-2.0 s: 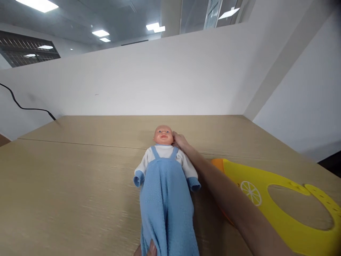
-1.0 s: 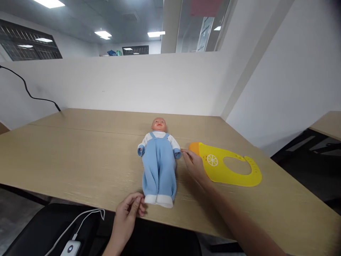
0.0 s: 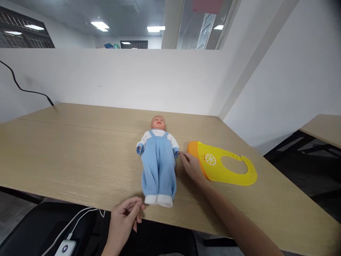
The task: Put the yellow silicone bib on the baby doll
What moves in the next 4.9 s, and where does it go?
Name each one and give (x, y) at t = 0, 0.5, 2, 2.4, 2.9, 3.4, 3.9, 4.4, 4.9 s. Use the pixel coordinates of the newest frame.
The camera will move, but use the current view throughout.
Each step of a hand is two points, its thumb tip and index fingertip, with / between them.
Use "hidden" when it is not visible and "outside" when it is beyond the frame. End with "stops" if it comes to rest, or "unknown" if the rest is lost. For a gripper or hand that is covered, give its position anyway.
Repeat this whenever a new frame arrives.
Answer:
yellow silicone bib with orange pocket: (216, 161) (216, 161) (216, 161) (216, 161) (216, 161) (217, 165) (217, 163) (217, 164) (217, 145)
left hand: (142, 202)/(143, 202) (135, 167)/(134, 169) (135, 138)/(136, 139) (135, 139)/(136, 140) (146, 140)/(146, 135) (147, 143)/(149, 136) (146, 145)/(149, 139) (141, 137)/(144, 138) (142, 139)/(143, 141)
right hand: (180, 155)/(176, 155) (180, 155)/(177, 155) (179, 155)/(175, 154) (178, 156)/(175, 155) (224, 175)/(222, 174) (261, 181)/(259, 179) (242, 179)/(249, 179) (232, 166)/(235, 164) (227, 128)/(223, 127)

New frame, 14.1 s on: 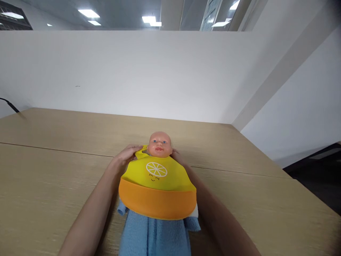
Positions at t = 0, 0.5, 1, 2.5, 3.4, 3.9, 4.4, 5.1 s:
yellow silicone bib with orange pocket: (157, 181) (157, 180) (157, 181) (158, 180) (159, 175) (158, 177) (159, 222) (159, 222)
left hand: (145, 148)/(146, 151) (142, 151)/(142, 151) (145, 147)/(146, 150) (139, 170)/(141, 166) (137, 163)/(139, 162) (128, 179)/(132, 175) outside unknown

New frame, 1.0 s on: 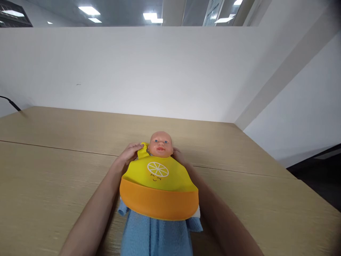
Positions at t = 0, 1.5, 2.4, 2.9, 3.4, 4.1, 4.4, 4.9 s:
yellow silicone bib with orange pocket: (158, 181) (159, 180) (160, 175) (159, 177) (161, 223) stops
left hand: (146, 146)/(147, 149) (140, 169)/(142, 165) (138, 162)/(140, 161) (129, 178)/(133, 174) outside unknown

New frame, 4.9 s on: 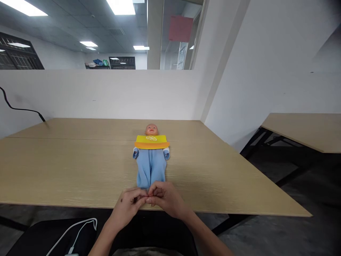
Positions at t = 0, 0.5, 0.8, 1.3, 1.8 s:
left hand: (149, 197)/(150, 200) (152, 201)/(149, 205) (153, 203)/(148, 208) (152, 198)/(149, 204) (147, 180)/(148, 185)
right hand: (146, 203)/(150, 199) (150, 205)/(154, 200) (152, 206)/(154, 200) (156, 196)/(157, 195) (160, 181)/(163, 180)

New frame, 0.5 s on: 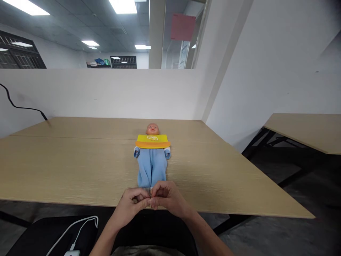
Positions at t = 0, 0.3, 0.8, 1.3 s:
left hand: (152, 199)/(150, 204) (154, 201)/(149, 206) (153, 197)/(150, 202) (148, 179)/(148, 184)
right hand: (151, 204)/(155, 199) (153, 204)/(155, 199) (156, 195)/(157, 194) (160, 180)/(164, 179)

